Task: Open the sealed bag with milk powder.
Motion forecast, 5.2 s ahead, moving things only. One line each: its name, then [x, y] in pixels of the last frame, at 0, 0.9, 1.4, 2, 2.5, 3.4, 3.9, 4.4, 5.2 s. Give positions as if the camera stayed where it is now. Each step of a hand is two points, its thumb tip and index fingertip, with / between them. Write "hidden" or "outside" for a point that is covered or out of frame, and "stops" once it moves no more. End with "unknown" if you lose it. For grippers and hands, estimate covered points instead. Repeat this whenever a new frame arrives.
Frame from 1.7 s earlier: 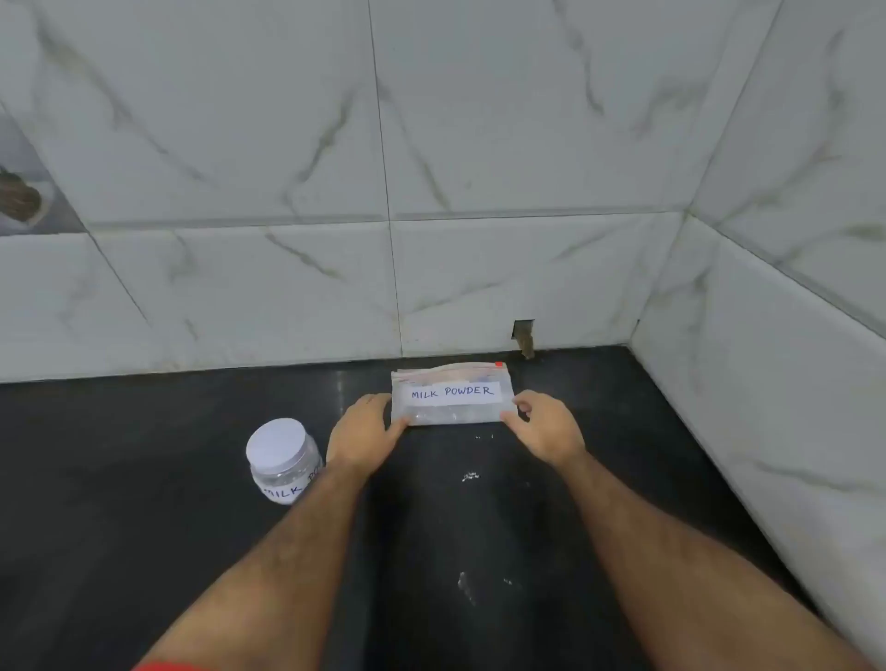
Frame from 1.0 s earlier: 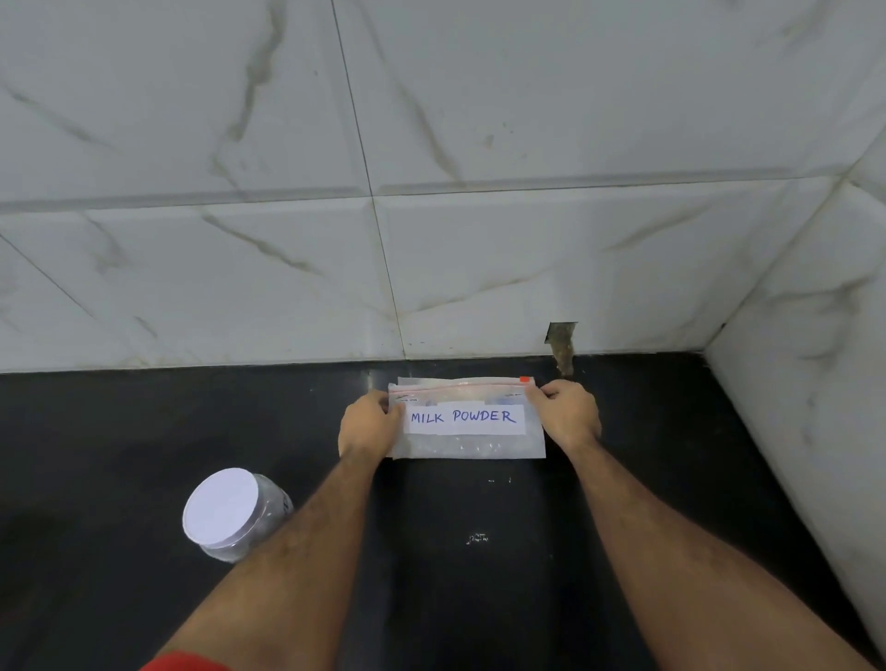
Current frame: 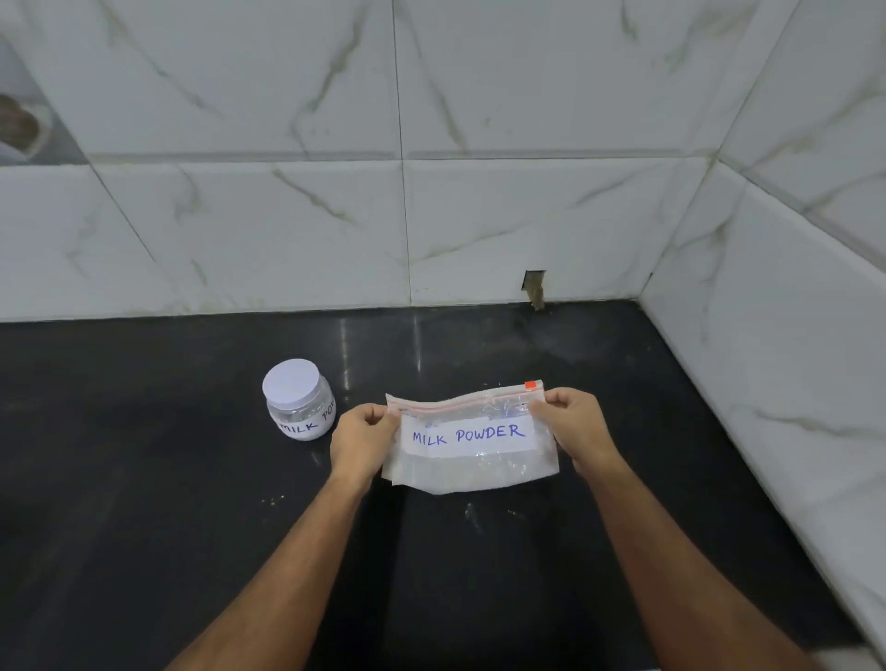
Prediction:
clear zip bag labeled milk powder: [471, 440] [476, 406] [475, 398] [486, 346] [474, 358] [472, 373] [479, 365] [481, 326] [514, 343]
left hand: [395, 412]/[401, 422] [524, 324]/[513, 338] [487, 321]/[485, 335] [405, 280]/[402, 291] [413, 288]/[414, 295] [440, 295]/[432, 349] [419, 303]/[405, 325] [454, 251]/[446, 263] [539, 341]/[516, 330]
right hand: [527, 407]/[528, 407] [529, 335]/[526, 341] [539, 332]/[531, 337] [583, 309]/[581, 316] [518, 316]/[520, 315] [469, 320]/[481, 334] [535, 284]/[534, 290] [557, 281]/[552, 288] [578, 353]/[578, 354]

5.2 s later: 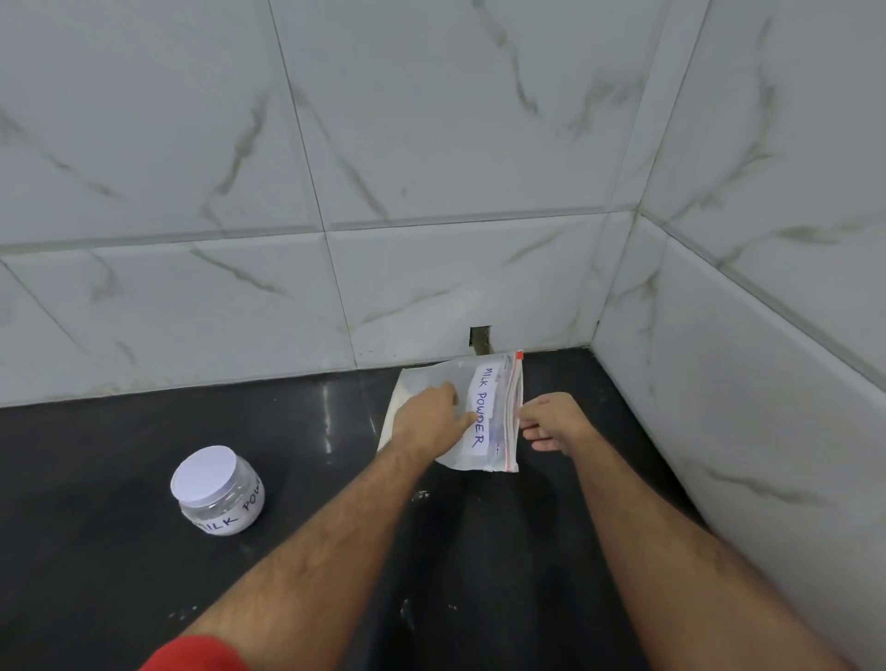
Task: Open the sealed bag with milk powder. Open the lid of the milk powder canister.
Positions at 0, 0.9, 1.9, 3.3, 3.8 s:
clear zip bag labeled milk powder: [457, 407] [451, 427] stops
clear labeled canister: [224, 499] [224, 499] [213, 532] [240, 540] [243, 534]
round white canister lid: [204, 475] [204, 475] [191, 493] stops
left hand: [474, 409]/[453, 397] [184, 463]/[171, 445] [206, 519]/[195, 484] [252, 461]/[265, 467] [210, 470]/[230, 448]
right hand: [520, 416]/[521, 416] [265, 491]/[279, 457] [232, 553]/[255, 500] [184, 565]/[270, 496] [208, 562]/[281, 493]

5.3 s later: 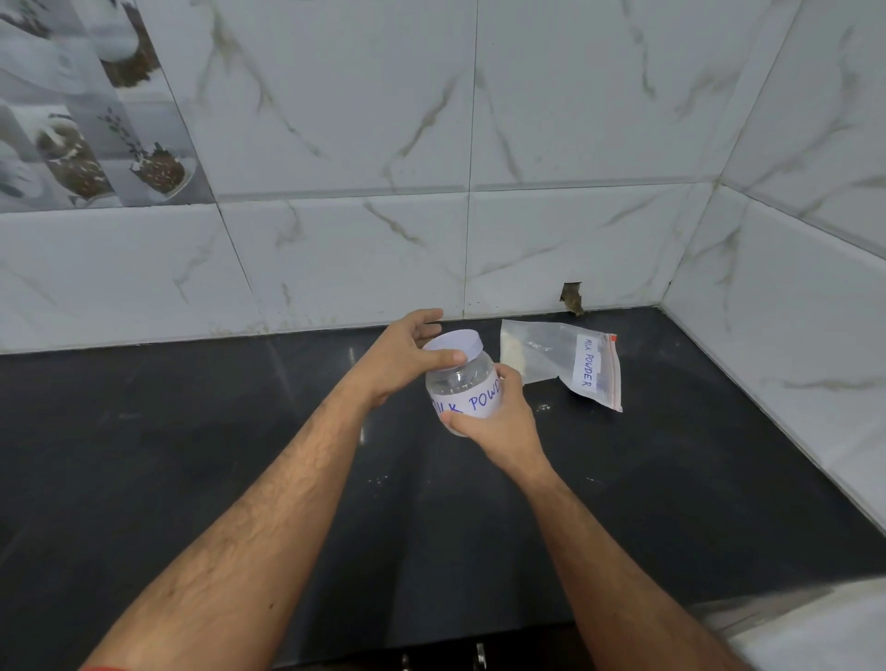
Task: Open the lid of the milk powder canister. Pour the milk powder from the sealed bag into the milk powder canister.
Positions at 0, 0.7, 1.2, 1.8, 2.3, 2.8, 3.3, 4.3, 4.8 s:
clear labeled canister: [464, 390] [459, 390] [453, 409] [473, 401] [473, 423] [480, 438] [464, 444] [455, 429] [455, 429]
round white canister lid: [454, 346] [451, 346] [439, 376] [399, 401] [390, 445] [387, 456] [380, 458] stops
left hand: [465, 360]/[444, 314] [479, 361]/[458, 317] [465, 391]/[449, 358] [398, 381]/[407, 391] [387, 450]/[384, 439] [390, 451]/[369, 438] [426, 454]/[431, 434] [443, 376]/[449, 362] [570, 358]/[568, 349]
right hand: [442, 415]/[486, 368] [437, 421]/[478, 368] [430, 446]/[466, 385] [461, 440]/[477, 398] [459, 463]/[479, 409] [466, 477]/[489, 427] [450, 482]/[475, 435] [517, 418]/[516, 399] [625, 369]/[622, 367]

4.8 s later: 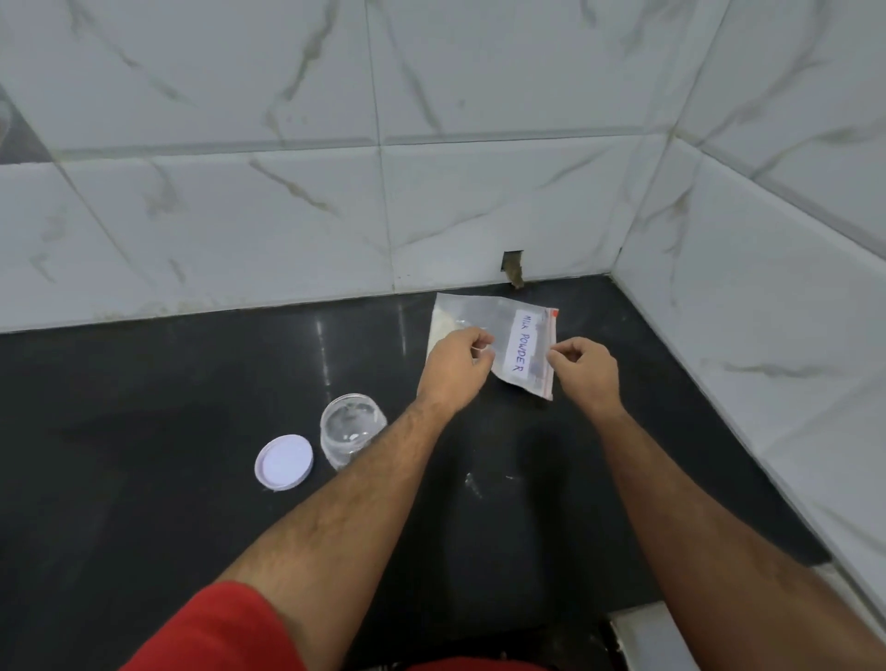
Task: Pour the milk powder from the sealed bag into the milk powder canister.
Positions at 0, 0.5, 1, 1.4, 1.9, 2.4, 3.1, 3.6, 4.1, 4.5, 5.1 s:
clear zip bag labeled milk powder: [494, 338] [494, 338] [489, 324] [483, 313] [472, 298] [470, 319] [506, 345] [494, 359] [501, 363] [501, 366] [485, 332]
left hand: [488, 348]/[489, 336] [526, 343]/[523, 334] [556, 327]/[525, 311] [515, 307]/[510, 310] [454, 288]/[456, 287] [426, 330]/[429, 327] [478, 296]/[473, 298] [448, 317]/[449, 315] [493, 355]/[473, 316] [495, 355]/[469, 350] [475, 292]/[467, 297]
right hand: [553, 356]/[550, 354] [578, 354]/[565, 351] [559, 317]/[538, 306] [541, 301]/[556, 308] [519, 265]/[507, 281] [525, 274]/[509, 285] [531, 266]/[532, 284] [542, 297]/[534, 305] [528, 286]/[511, 287] [524, 294]/[506, 303] [559, 255]/[549, 277]

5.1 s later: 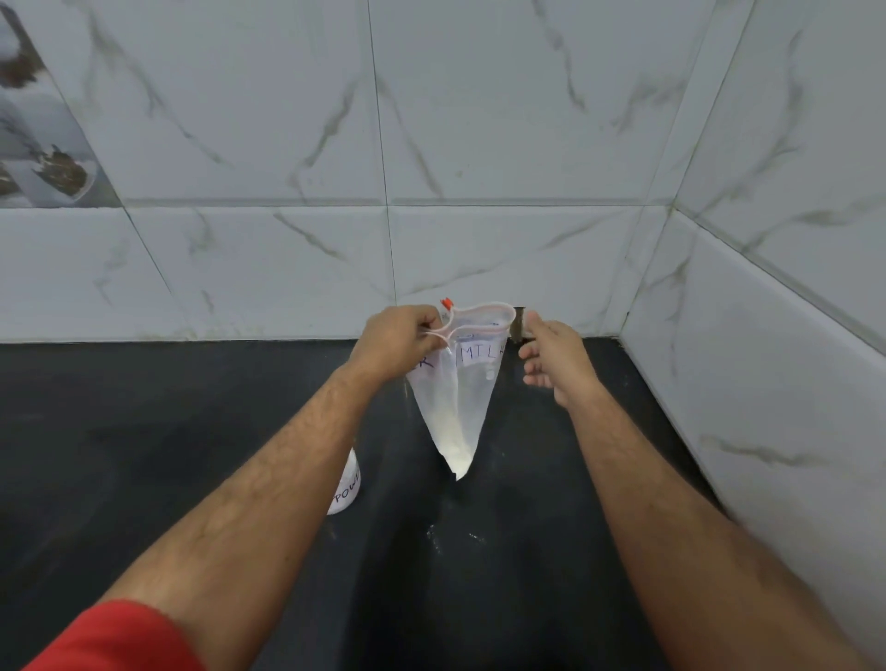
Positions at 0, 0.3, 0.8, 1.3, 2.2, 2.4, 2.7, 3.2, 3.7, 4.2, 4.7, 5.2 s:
clear zip bag labeled milk powder: [458, 382] [457, 321] [418, 321] [401, 313] [409, 310] [402, 308] [395, 292] [406, 246] [359, 311] [366, 366] [362, 380] [333, 377]
left hand: [442, 343]/[433, 346] [411, 288]/[416, 284] [342, 277]/[346, 274] [333, 310]/[335, 286] [326, 297]/[328, 291] [332, 269]/[337, 270] [350, 230]/[355, 237] [343, 192]/[351, 201] [274, 324]/[271, 326] [292, 406]/[285, 401] [303, 433]/[301, 424] [303, 442]/[284, 455]
right hand: [531, 314]/[523, 334] [523, 353]/[503, 368] [487, 314]/[470, 315] [479, 289]/[473, 303] [485, 300]/[489, 304] [484, 304]/[480, 309] [472, 362]/[432, 367] [475, 341]/[407, 306] [475, 300]/[448, 294] [450, 324]/[448, 334] [429, 334]/[428, 332] [376, 313]/[388, 312]

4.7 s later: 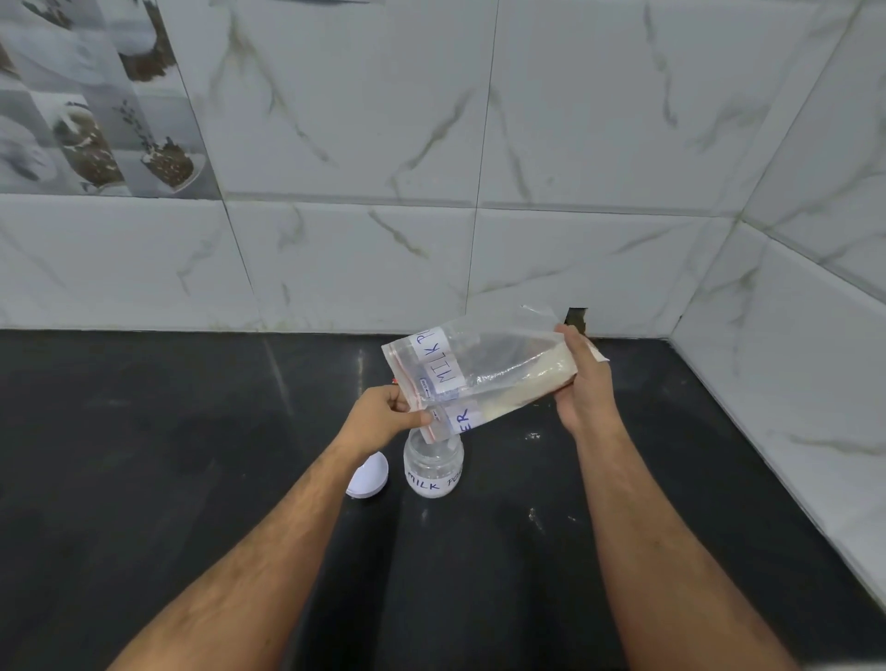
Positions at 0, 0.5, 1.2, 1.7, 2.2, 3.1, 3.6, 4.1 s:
clear zip bag labeled milk powder: [487, 371] [464, 367] [459, 372] [463, 371] [465, 370] [420, 368] [416, 368] [412, 368]
left hand: [431, 420]/[423, 412] [424, 429]/[406, 441] [420, 438]/[403, 448] [421, 437]/[396, 451] [421, 437]/[392, 451] [418, 434]/[412, 454] [421, 433]/[403, 451] [423, 431]/[419, 438]
right hand: [558, 330]/[551, 328] [525, 309]/[522, 308] [601, 304]/[536, 293] [608, 320]/[533, 315] [603, 317]/[529, 320] [459, 324]/[453, 332] [460, 325]/[447, 330] [459, 328]/[451, 341]

